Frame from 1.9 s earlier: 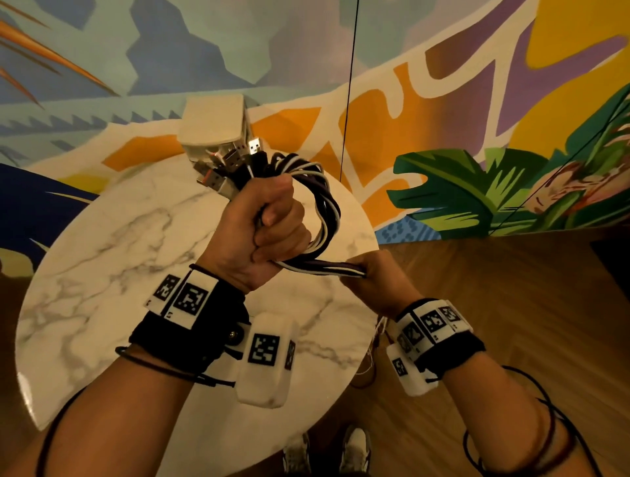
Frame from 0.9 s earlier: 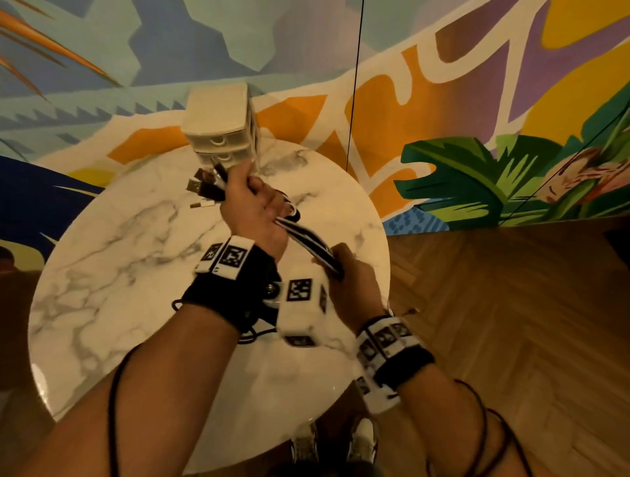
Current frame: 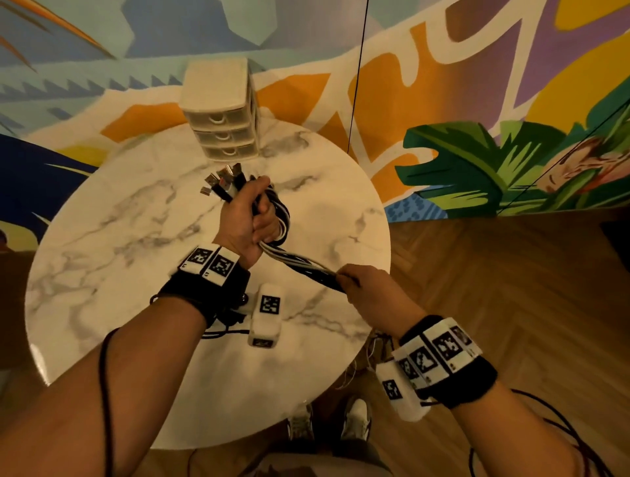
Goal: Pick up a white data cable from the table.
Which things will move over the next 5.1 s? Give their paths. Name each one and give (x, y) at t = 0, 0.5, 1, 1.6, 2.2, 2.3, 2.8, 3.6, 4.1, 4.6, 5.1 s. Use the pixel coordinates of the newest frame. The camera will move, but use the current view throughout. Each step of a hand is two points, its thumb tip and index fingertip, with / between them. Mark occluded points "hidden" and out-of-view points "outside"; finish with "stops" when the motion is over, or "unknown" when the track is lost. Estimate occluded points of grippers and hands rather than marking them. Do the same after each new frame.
bundle of black and white data cables: (271, 218) (276, 210) (299, 200) (342, 268) (335, 249) (335, 239) (332, 251) (317, 215) (307, 208) (312, 204) (306, 197)
left hand: (265, 179)/(260, 210) (273, 169)/(270, 198) (298, 160)/(282, 198) (333, 299)/(331, 290) (322, 275)/(321, 267) (324, 266)/(323, 256) (323, 287)/(306, 278) (327, 232)/(327, 240) (338, 196)/(338, 188) (314, 182)/(346, 174) (308, 190)/(306, 213)
right hand: (340, 274)/(336, 287) (334, 267)/(332, 272) (335, 292)/(357, 287) (377, 265)/(401, 263) (357, 246)/(377, 250) (358, 243)/(376, 247) (354, 243)/(373, 247) (340, 220)/(343, 231) (313, 255)/(310, 246) (288, 280)/(307, 299) (368, 242)/(383, 248)

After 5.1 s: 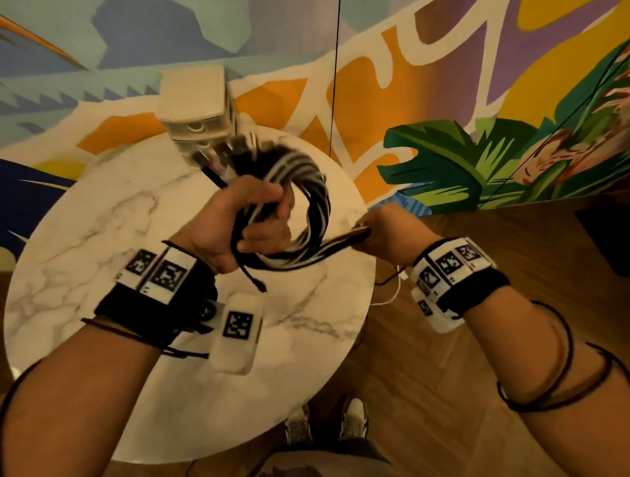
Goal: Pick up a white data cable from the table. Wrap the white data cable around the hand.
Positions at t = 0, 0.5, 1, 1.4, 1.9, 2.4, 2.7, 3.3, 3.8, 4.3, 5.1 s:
bundle of black and white data cables: (285, 202) (306, 264) (310, 266) (320, 238) (310, 229) (288, 236) (294, 243) (305, 237) (295, 228) (315, 273) (289, 223)
left hand: (284, 195)/(284, 217) (319, 275)/(305, 291) (334, 285)/(323, 297) (341, 248)/(342, 259) (321, 239)/(324, 249) (305, 232)/(317, 226) (305, 240)/(324, 237) (314, 231)/(331, 230) (303, 224)/(318, 222) (312, 306)/(318, 304) (315, 210)/(319, 235)
right hand: (350, 242)/(365, 247) (356, 275)/(368, 277) (343, 277)/(361, 284) (341, 234)/(329, 246) (327, 237)/(309, 247) (318, 217)/(304, 222) (301, 224)/(316, 203) (303, 227)/(320, 211) (301, 299)/(295, 275) (332, 296)/(349, 291) (311, 209)/(307, 242)

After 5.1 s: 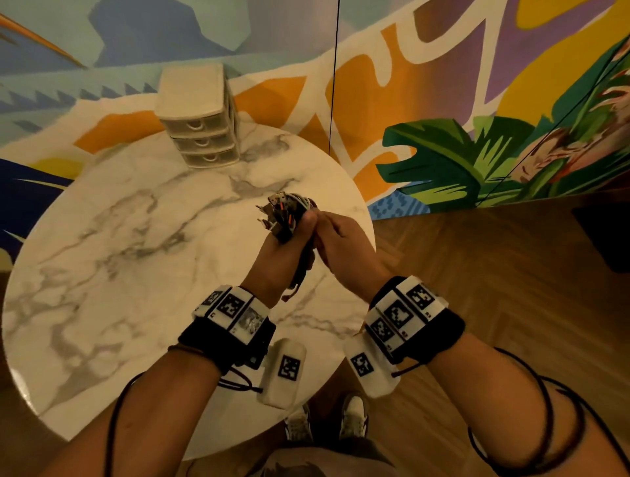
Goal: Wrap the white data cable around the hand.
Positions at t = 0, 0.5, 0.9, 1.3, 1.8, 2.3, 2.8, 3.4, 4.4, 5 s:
bundle of black and white data cables: (291, 221) (295, 203) (305, 245) (325, 252) (289, 201) (293, 216) (286, 205) (287, 223) (284, 224) (290, 224)
left hand: (318, 208)/(321, 233) (297, 187)/(318, 172) (313, 253)/(325, 248) (326, 280)/(326, 277) (317, 200)/(313, 223) (323, 229)/(314, 235) (297, 192)/(305, 198) (306, 241)/(303, 241) (279, 219)/(307, 206) (282, 216)/(289, 226)
right hand: (313, 207)/(309, 240) (309, 258)/(318, 287) (340, 246)/(356, 269) (331, 223)/(358, 241) (319, 202)/(328, 240) (321, 195)/(337, 231) (299, 254)/(309, 298) (327, 231)/(342, 249) (316, 203)/(329, 228) (298, 200)/(294, 212)

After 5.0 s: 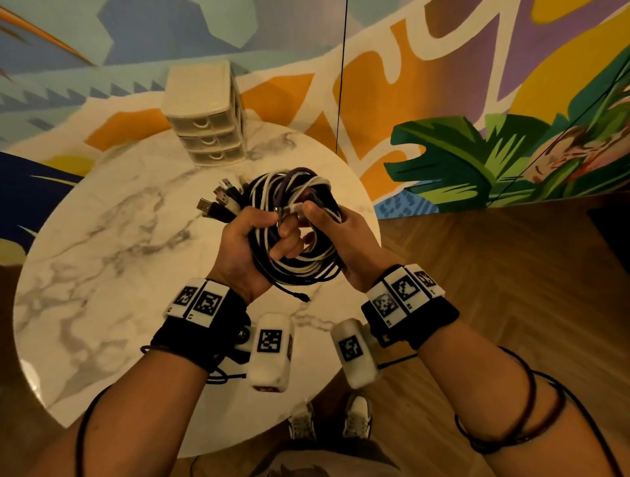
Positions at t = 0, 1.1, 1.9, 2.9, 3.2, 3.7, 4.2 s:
bundle of black and white data cables: (292, 224) (315, 232) (301, 167) (301, 190) (299, 197) (299, 207) (303, 213)
left hand: (283, 217)/(290, 227) (311, 218)/(324, 216) (309, 181)/(294, 194) (308, 205)/(305, 207) (312, 200)/(316, 193) (309, 202)/(322, 191) (315, 212)/(323, 195)
right hand: (301, 200)/(298, 212) (323, 210)/(324, 215) (329, 146)/(327, 147) (328, 151)/(306, 156) (308, 163)/(296, 171) (300, 171)/(308, 168) (317, 164)/(313, 176)

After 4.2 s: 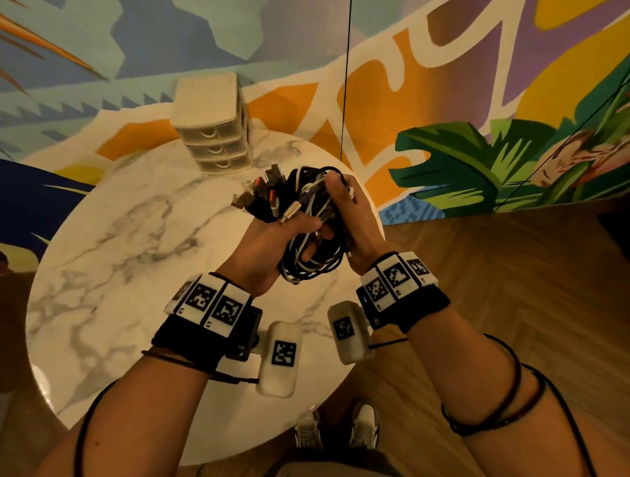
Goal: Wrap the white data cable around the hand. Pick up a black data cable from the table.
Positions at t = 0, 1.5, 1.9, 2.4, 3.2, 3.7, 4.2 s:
bundle of black and white data cables: (307, 220) (313, 223) (331, 231) (289, 211) (225, 196) stops
left hand: (319, 220)/(327, 203) (318, 213)/(327, 218) (324, 215)/(332, 211) (288, 206)/(291, 190) (216, 190)/(218, 183) stops
right hand: (321, 172)/(318, 184) (302, 212)/(327, 170) (332, 192)/(335, 179) (284, 174)/(296, 162) (300, 175)/(285, 182) (278, 182)/(273, 172) (256, 183)/(244, 178)

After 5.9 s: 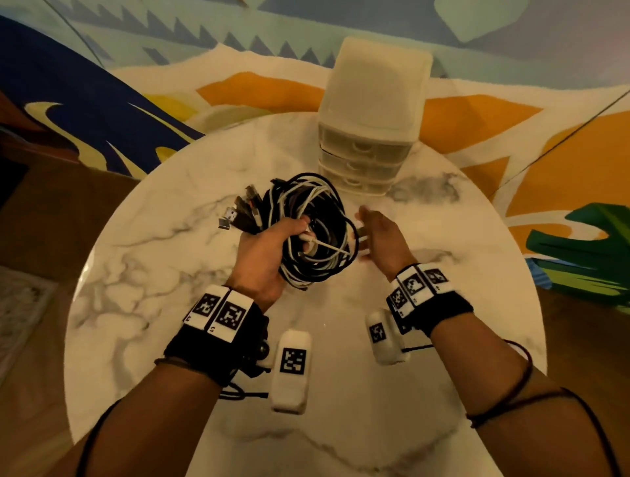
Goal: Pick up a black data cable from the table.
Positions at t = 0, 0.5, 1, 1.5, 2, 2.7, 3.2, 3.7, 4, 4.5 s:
bundle of black and white data cables: (307, 228) (262, 206) (268, 212) (312, 175) (359, 202) (329, 205) (331, 215) (333, 213) (334, 209) (340, 211)
small clear plastic drawer: (354, 183) (350, 179) (350, 180) (351, 223) (350, 229) stops
left hand: (303, 224)/(301, 217) (258, 204)/(262, 197) (261, 210)/(265, 201) (301, 178)/(311, 172) (350, 202)/(358, 198) (324, 204)/(330, 199) (323, 213)/(329, 210) (323, 210)/(329, 208) (323, 205)/(329, 204) (331, 209)/(338, 207)
right hand: (364, 205)/(352, 217) (343, 183)/(342, 184) (344, 186)/(348, 197) (334, 259)/(333, 271) (357, 277)/(348, 277) (357, 245)/(373, 218) (381, 225)/(387, 186) (368, 189)/(353, 188) (379, 191)/(362, 195) (365, 191)/(369, 181)

